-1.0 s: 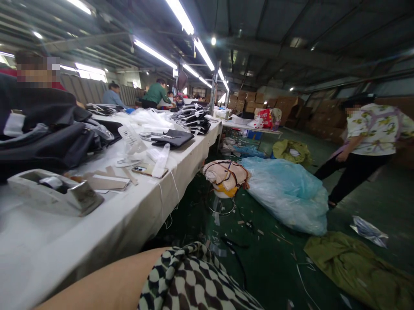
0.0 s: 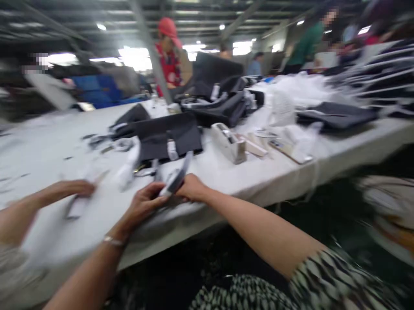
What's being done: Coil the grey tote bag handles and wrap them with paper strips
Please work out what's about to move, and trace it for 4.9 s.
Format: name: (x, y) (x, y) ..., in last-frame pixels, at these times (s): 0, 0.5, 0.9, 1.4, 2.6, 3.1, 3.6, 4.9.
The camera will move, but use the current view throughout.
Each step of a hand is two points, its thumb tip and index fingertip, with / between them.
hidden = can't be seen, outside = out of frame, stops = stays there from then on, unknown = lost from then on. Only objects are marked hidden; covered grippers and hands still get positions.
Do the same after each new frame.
black tote bag with grey handles: (168, 139) (166, 140) (166, 139) (166, 139) (150, 90) outside (181, 73) hidden
coiled grey strap: (172, 183) (179, 181) (183, 188) (185, 188) hidden (193, 60) (175, 96) hidden
black tote bag with grey handles: (131, 120) (131, 120) (131, 120) (131, 120) (131, 120) (131, 120) (131, 120) (125, 126)
white wrapping paper bundle: (128, 168) (128, 168) (128, 168) (128, 168) (128, 168) (128, 168) (128, 168) (89, 170)
left hand: (175, 194)/(174, 186) (167, 202)/(168, 190) (171, 209)/(178, 195) (184, 206)/(181, 195) unknown
right hand: (180, 187)/(184, 188) (177, 189)/(177, 190) (207, 175)/(207, 175) (204, 172)/(203, 172) (157, 89)/(162, 90) unknown

